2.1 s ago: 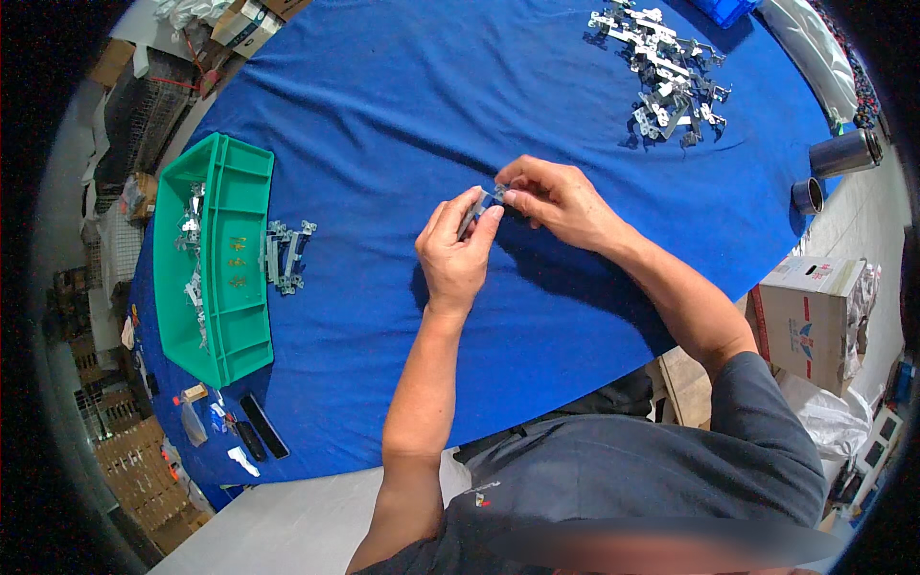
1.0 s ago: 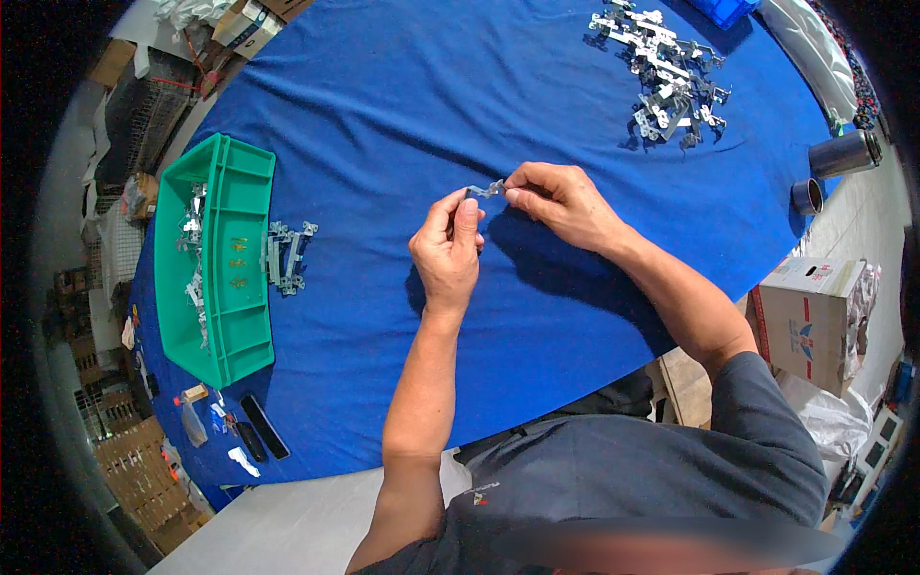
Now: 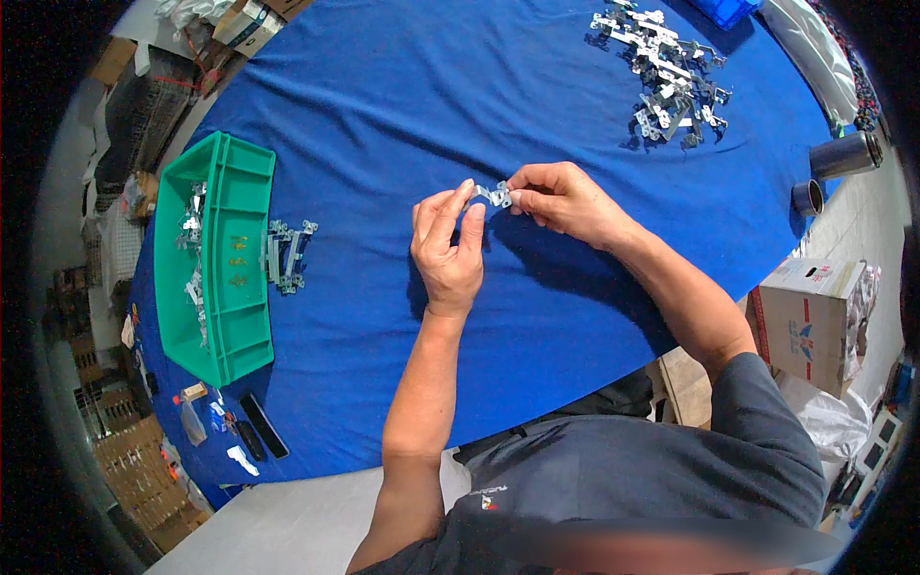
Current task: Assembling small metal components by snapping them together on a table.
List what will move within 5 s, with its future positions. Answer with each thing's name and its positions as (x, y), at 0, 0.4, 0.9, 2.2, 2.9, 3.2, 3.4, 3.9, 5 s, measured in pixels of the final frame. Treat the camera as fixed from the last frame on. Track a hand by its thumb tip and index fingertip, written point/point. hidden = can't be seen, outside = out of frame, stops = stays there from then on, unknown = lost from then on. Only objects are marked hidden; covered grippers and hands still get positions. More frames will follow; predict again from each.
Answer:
silver metal bracket: (484, 194) (494, 201) (480, 194) (479, 201) (487, 201) (480, 200) (464, 195) (471, 202) (479, 203)
small metal pin: (509, 190) (500, 186) (506, 192) (506, 179) (491, 190) (507, 166) (491, 192) (480, 183) (487, 179)
left hand: (479, 207)/(470, 184) (486, 208)/(480, 187) (475, 205)/(466, 185) (474, 210)/(469, 188) (477, 209)/(477, 187) (474, 210)/(471, 188) (458, 207)/(453, 184) (465, 210)/(463, 187) (470, 212)/(469, 188)
right hand: (512, 195)/(507, 203) (511, 187)/(502, 190) (512, 195)/(510, 204) (512, 180)/(511, 189) (505, 188)/(499, 196) (508, 172)/(506, 180) (500, 194)/(498, 198) (495, 195)/(487, 192) (495, 191)/(489, 188)

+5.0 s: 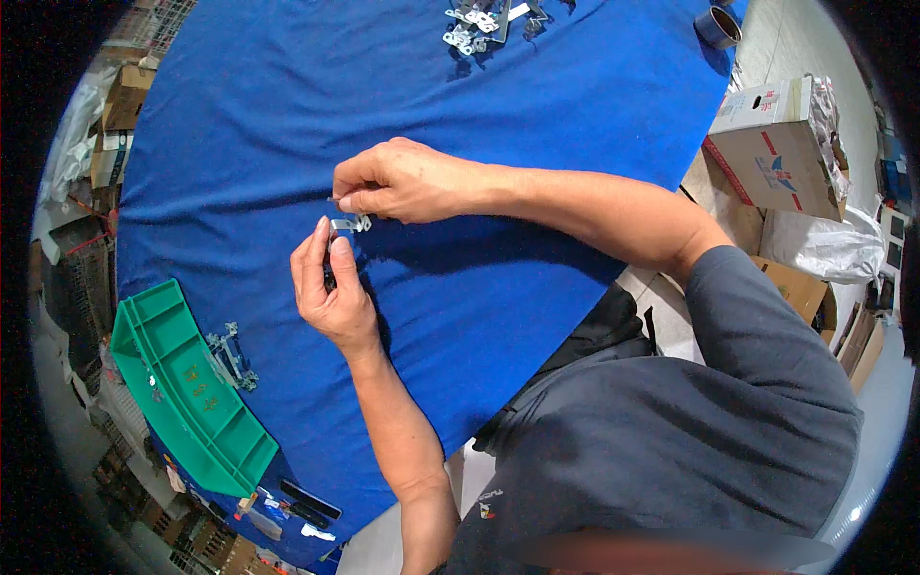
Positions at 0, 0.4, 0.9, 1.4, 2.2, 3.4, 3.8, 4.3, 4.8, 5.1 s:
small metal pin: (333, 200) (348, 210) (340, 200) (352, 206) (357, 198) (346, 189) (356, 201) (358, 202) (340, 190) (349, 208)
left hand: (337, 239)/(323, 219) (321, 242)/(305, 224) (340, 234)/(327, 215) (327, 238)/(310, 220) (330, 235)/(314, 218) (354, 229)/(337, 210) (331, 235)/(316, 217) (337, 239)/(324, 218) (346, 235)/(334, 213) (326, 240)/(309, 223)
right hand: (344, 209)/(343, 205) (356, 211)/(365, 209) (351, 202)/(349, 206) (357, 209)/(362, 207) (365, 203)/(365, 196) (353, 188)/(355, 192) (362, 204)/(367, 205) (365, 205)/(362, 199) (345, 185)/(351, 187) (361, 207)/(361, 207)

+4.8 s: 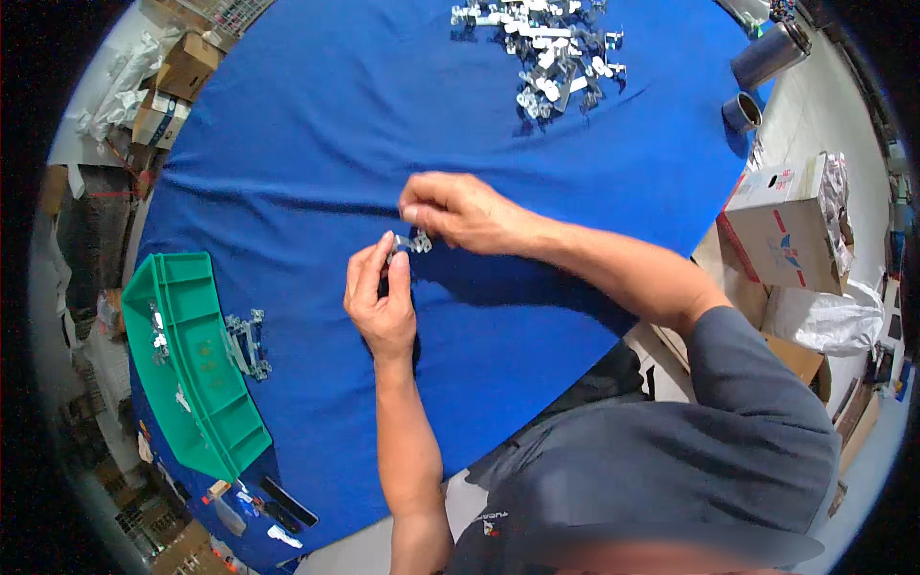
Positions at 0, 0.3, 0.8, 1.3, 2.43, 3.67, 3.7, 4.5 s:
silver metal bracket: (405, 243) (379, 241) (381, 239) (386, 237) (386, 237) (376, 235) (374, 236) (385, 235)
small metal pin: (401, 213) (405, 231) (407, 227) (411, 224) (410, 228) (406, 234) (403, 234) (411, 221)
left hand: (396, 254)/(390, 232) (377, 254)/(364, 235) (379, 252)/(366, 233) (385, 249)/(373, 231) (382, 252)/(372, 232) (380, 248)/(363, 234) (379, 248)/(362, 235) (389, 244)/(373, 233)
right hand: (408, 209)/(411, 212) (416, 232)/(414, 233) (416, 234)/(413, 227) (417, 226)/(417, 222) (417, 232)/(417, 231) (414, 236)/(419, 239) (414, 239)/(418, 241) (416, 225)/(423, 221)

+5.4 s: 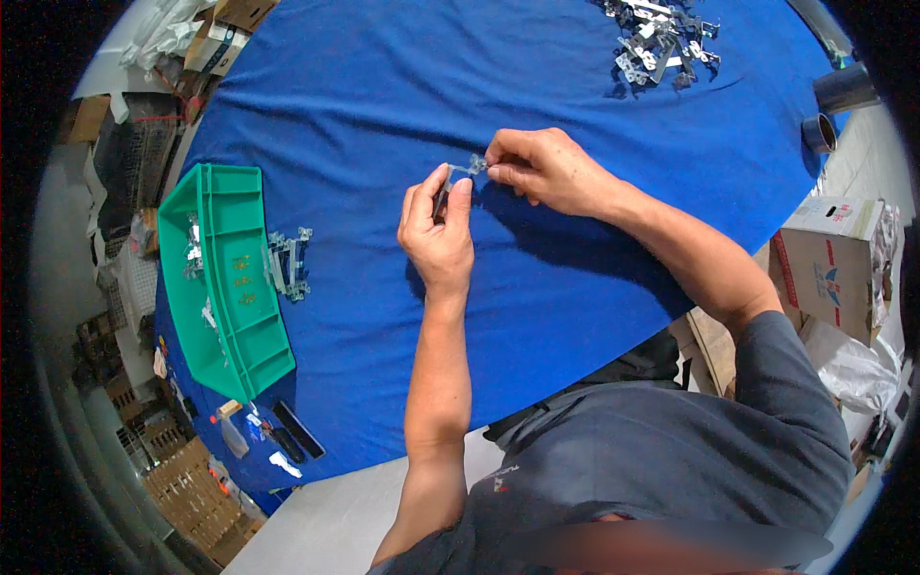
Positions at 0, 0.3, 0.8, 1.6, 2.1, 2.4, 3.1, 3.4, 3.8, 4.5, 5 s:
silver metal bracket: (459, 170) (470, 171) (457, 168) (467, 167) (453, 176) (450, 201) (463, 174) (477, 176) (485, 180) (480, 179) (471, 179)
small metal pin: (487, 167) (484, 167) (487, 165) (485, 163) (487, 149) (482, 160) (486, 162) (480, 157) (498, 135) (486, 161) (491, 160)
left hand: (463, 180)/(449, 166) (475, 182)/(458, 167) (464, 180)/(447, 165) (471, 182)/(452, 163) (445, 186)/(438, 159) (435, 184)/(429, 158) (457, 180)/(450, 158) (473, 183)/(462, 166) (478, 187)/(467, 170) (474, 183)/(463, 169) (469, 184)/(456, 171)
right hand: (493, 171)/(497, 165) (491, 170)/(492, 161) (491, 171)/(498, 173) (495, 162)/(494, 153) (494, 152)/(495, 147) (491, 168)/(491, 160) (494, 167)/(493, 160) (491, 164)/(479, 165) (499, 137)/(497, 143) (491, 159)/(487, 168) (495, 157)/(497, 167)

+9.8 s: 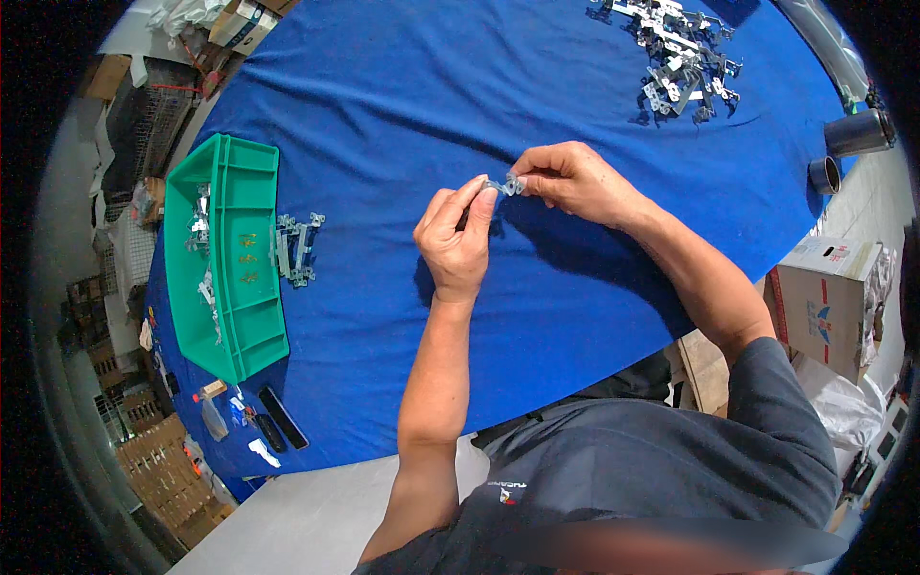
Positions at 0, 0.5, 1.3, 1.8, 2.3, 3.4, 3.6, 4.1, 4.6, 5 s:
silver metal bracket: (497, 185) (511, 190) (515, 191) (483, 181) (494, 183) (497, 182) (483, 178) (494, 179) (466, 186) (295, 226)
small metal pin: (513, 177) (519, 152) (512, 171) (508, 181) (507, 178) (514, 157) (511, 179) (504, 174) (530, 137) (523, 139)
left hand: (490, 190)/(482, 176) (505, 196)/(496, 181) (506, 196)/(498, 181) (476, 184)/(469, 175) (488, 190)/(484, 176) (489, 188)/(483, 175) (476, 186)/(470, 175) (484, 186)/(479, 173) (447, 192)/(442, 186) (307, 228)/(283, 222)
right hand: (518, 183)/(513, 186) (522, 153)/(519, 163) (517, 171)/(514, 183) (515, 186)/(516, 194) (513, 183)/(515, 177) (519, 160)/(520, 161) (517, 179)/(519, 185) (512, 183)/(507, 171) (528, 147)/(532, 153) (523, 148)/(531, 155)

